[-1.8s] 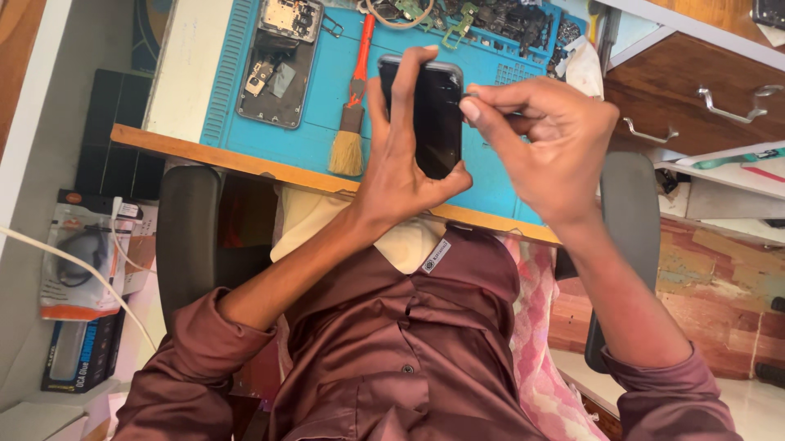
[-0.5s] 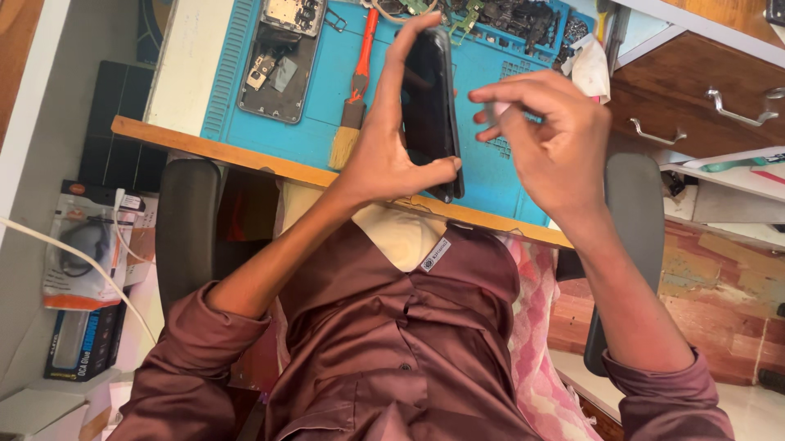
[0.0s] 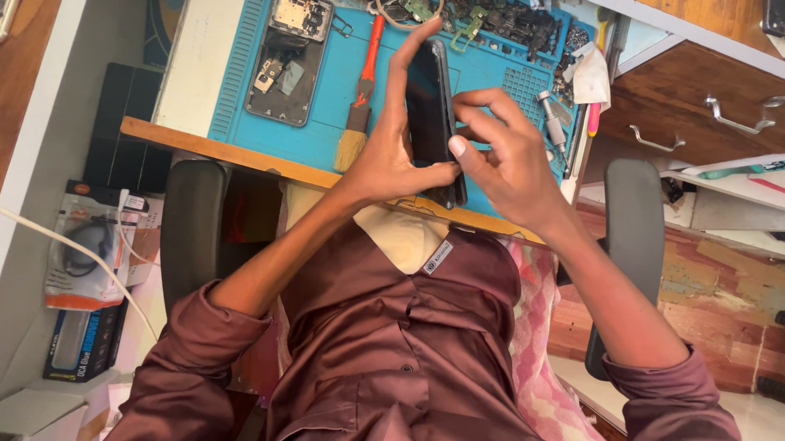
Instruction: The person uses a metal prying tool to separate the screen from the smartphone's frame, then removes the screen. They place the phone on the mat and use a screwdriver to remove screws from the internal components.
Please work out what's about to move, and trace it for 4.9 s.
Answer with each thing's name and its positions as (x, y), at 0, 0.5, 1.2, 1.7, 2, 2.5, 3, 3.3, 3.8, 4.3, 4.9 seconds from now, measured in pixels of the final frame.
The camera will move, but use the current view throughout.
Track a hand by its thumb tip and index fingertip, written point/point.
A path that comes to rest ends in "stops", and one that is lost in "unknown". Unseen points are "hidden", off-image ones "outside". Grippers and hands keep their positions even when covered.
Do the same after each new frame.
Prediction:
black smartphone: (433, 120) (432, 111) (450, 111) (445, 105) (448, 108) (445, 117) (452, 118) (454, 115) (452, 118) (456, 124) (462, 131)
thin metal prying blade: hidden hidden (511, 97) (502, 103) (502, 103) (494, 100) (506, 107) (516, 115) (507, 107) (505, 117) (508, 118)
left hand: (450, 166)/(424, 31) (454, 163)/(437, 40) (459, 177)/(431, 46) (458, 171)/(420, 43) (458, 168)/(416, 49) (461, 166)/(398, 65) (457, 177)/(410, 58) (461, 174)/(424, 56) (462, 176)/(426, 62) (455, 177)/(427, 68) (455, 180)/(441, 84)
right hand: (453, 141)/(449, 108) (462, 131)/(458, 106) (523, 104)/(522, 88) (510, 110)/(514, 96) (505, 115)/(513, 109) (494, 119)/(503, 119) (512, 112)/(515, 108) (523, 107)/(523, 104) (516, 108)/(516, 93) (517, 126)/(523, 107) (509, 135)/(499, 111)

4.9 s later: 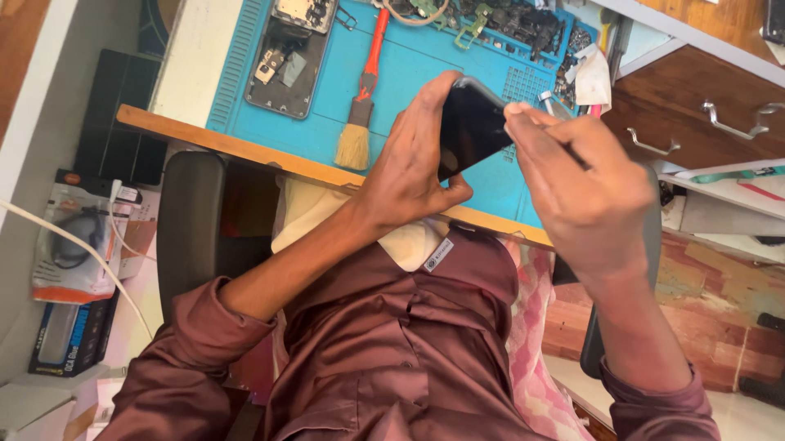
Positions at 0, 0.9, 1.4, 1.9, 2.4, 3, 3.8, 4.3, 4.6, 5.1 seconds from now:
black smartphone: (469, 127) (475, 131) (464, 110) (463, 110) (465, 115) (467, 118) (450, 121) (452, 124) (447, 122) (462, 118)
thin metal prying blade: (521, 116) (526, 118) (527, 101) (525, 106) (525, 107) (525, 108) (507, 110) (506, 118) (502, 110) (518, 120)
left hand: (458, 178)/(450, 78) (453, 183)/(470, 71) (458, 170)/(440, 49) (458, 171)/(430, 53) (459, 166)/(432, 62) (453, 172)/(436, 73) (471, 181)/(437, 60) (481, 168)/(419, 66) (465, 163)/(406, 73) (462, 176)/(431, 55)
right hand: (522, 133)/(514, 108) (535, 122)/(542, 105) (536, 108)/(543, 85) (533, 120)/(546, 102) (521, 130)/(530, 117) (540, 121)/(537, 98) (515, 120)/(522, 102) (506, 127)/(520, 134) (504, 124)/(516, 123) (535, 125)/(541, 117)

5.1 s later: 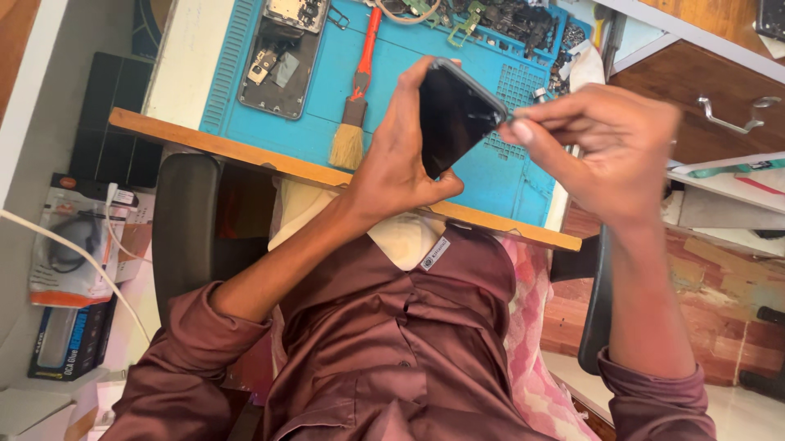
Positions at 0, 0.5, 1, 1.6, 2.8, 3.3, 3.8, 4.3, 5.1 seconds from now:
black smartphone: (455, 118) (472, 135) (470, 136) (471, 137) (473, 134) (469, 120) (462, 123) (460, 113) (431, 83)
thin metal prying blade: (509, 119) (511, 109) (510, 111) (509, 115) (513, 108) (523, 93) (511, 100) (503, 99) (529, 88)
left hand: (456, 176)/(423, 56) (443, 183)/(476, 78) (448, 184)/(471, 89) (446, 183)/(466, 92) (432, 162)/(485, 78) (438, 180)/(459, 55) (433, 178)/(455, 58) (430, 174)/(441, 59) (441, 149)/(402, 7)
right hand: (526, 123)/(532, 116) (520, 116)/(529, 102) (519, 119)/(531, 108) (523, 130)/(532, 120) (525, 116)/(530, 93) (532, 91)/(538, 72) (518, 107)/(527, 87) (512, 116)/(509, 94) (538, 110)/(543, 97)

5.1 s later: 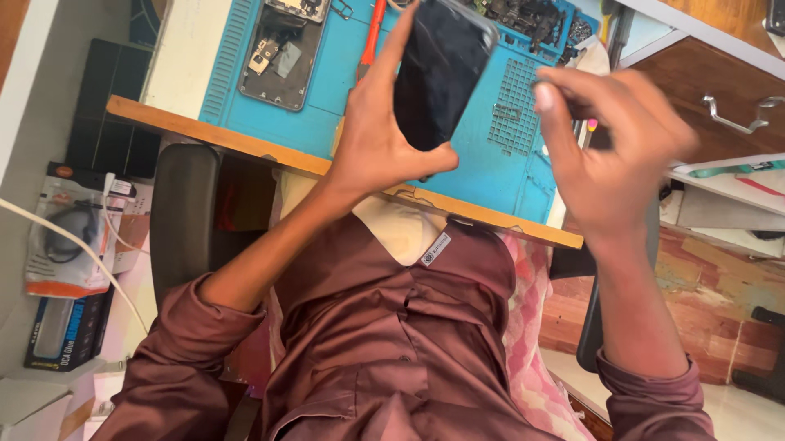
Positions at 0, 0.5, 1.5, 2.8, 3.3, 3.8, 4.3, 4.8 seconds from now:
black smartphone: (438, 76) (451, 113) (451, 114) (470, 114) (472, 114) (453, 125) (403, 90) (367, 87)
gray phone back cover: hidden hidden hidden hidden hidden (498, 139) (459, 129) (442, 125)
left hand: (445, 144)/outside (459, 169)/(443, 27) (461, 177)/(464, 30) (461, 177)/(503, 89) (448, 181)/(503, 99) (469, 189)/(483, 64) (419, 122)/(386, 8) (372, 79)/(398, 12)
right hand: (546, 105)/(551, 93) (476, 128)/(479, 70) (476, 138)/(484, 79) (530, 116)/(517, 98) (532, 122)/(520, 105) (546, 106)/(538, 65) (525, 79)/(512, 48) (494, 87)/(503, 41)

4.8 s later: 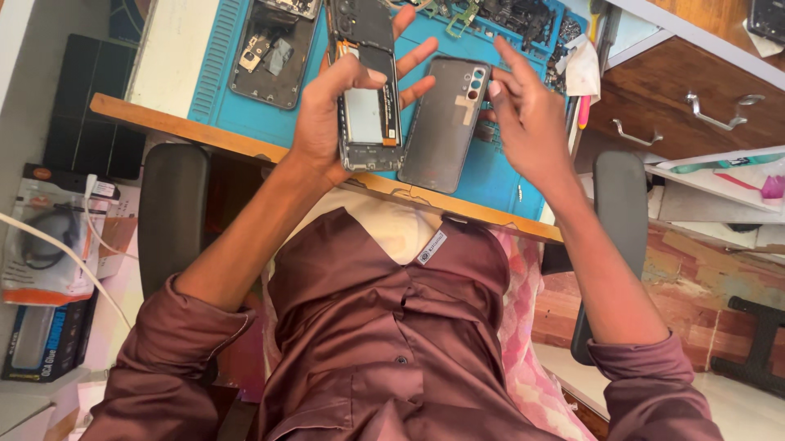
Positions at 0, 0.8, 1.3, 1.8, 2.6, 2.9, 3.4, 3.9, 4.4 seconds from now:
black smartphone: (365, 83) (385, 95) (380, 93) (380, 93) (369, 87) (372, 87) (397, 101) (397, 102) (432, 106)
black camera lens cover: (345, 15) (371, 21) (368, 29) (367, 31) (353, 26) (357, 23) (385, 36) (380, 39) (403, 56)
small orange flex cable: (346, 50) (370, 59) (363, 69) (362, 70) (348, 70) (352, 65) (379, 81) (376, 86) (407, 93)
tiny silver button strip: (519, 192) (519, 192) (518, 196) (523, 199) (532, 204) (483, 147) hidden hidden hidden
left hand: (371, 75)/(397, 8) (361, 72)/(431, 16) (322, 15)/(416, 5) (335, 24)/(415, 17) (328, 20)/(402, 7) (329, 18)/(408, 7) (340, 17)/(428, 2) (348, 32)/(409, 2) (396, 84)/(404, 34)
right hand: (492, 85)/(502, 39) (522, 215)/(546, 195) (526, 196)/(531, 187) (524, 200)/(530, 190) (533, 211)/(543, 197) (483, 152)/(498, 139) (448, 133)/(462, 105) (430, 162)/(416, 129) (453, 157)/(439, 116)

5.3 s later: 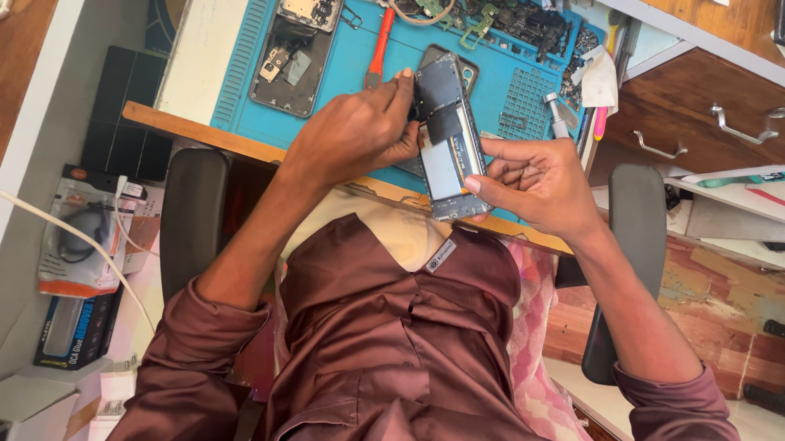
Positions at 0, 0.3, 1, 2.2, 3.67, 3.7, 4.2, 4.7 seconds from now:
black smartphone: (451, 137) (460, 132) (473, 124) (472, 116) (491, 100) (496, 96) (550, 49) (417, 128)
black camera lens cover: (418, 98) (416, 88) (409, 65) (420, 115) (420, 115) (420, 115) (420, 115) hidden
small orange flex cable: hidden hidden (438, 119) (434, 105) (414, 163) (414, 163) (414, 163) hidden
left hand: (411, 126)/(402, 68) (420, 118)/(417, 66) (393, 56)/(405, 56) (412, 86)/(422, 76) (424, 93)/(428, 77) (422, 93)/(426, 78) (419, 160)/(430, 105) (372, 47)/(440, 51)
right hand: (473, 184)/(462, 142) (482, 179)/(474, 145) (505, 149)/(492, 123) (508, 151)/(491, 120) (538, 127)/(516, 105) (539, 124)/(517, 101) (581, 88)/(557, 73) (458, 184)/(437, 150)

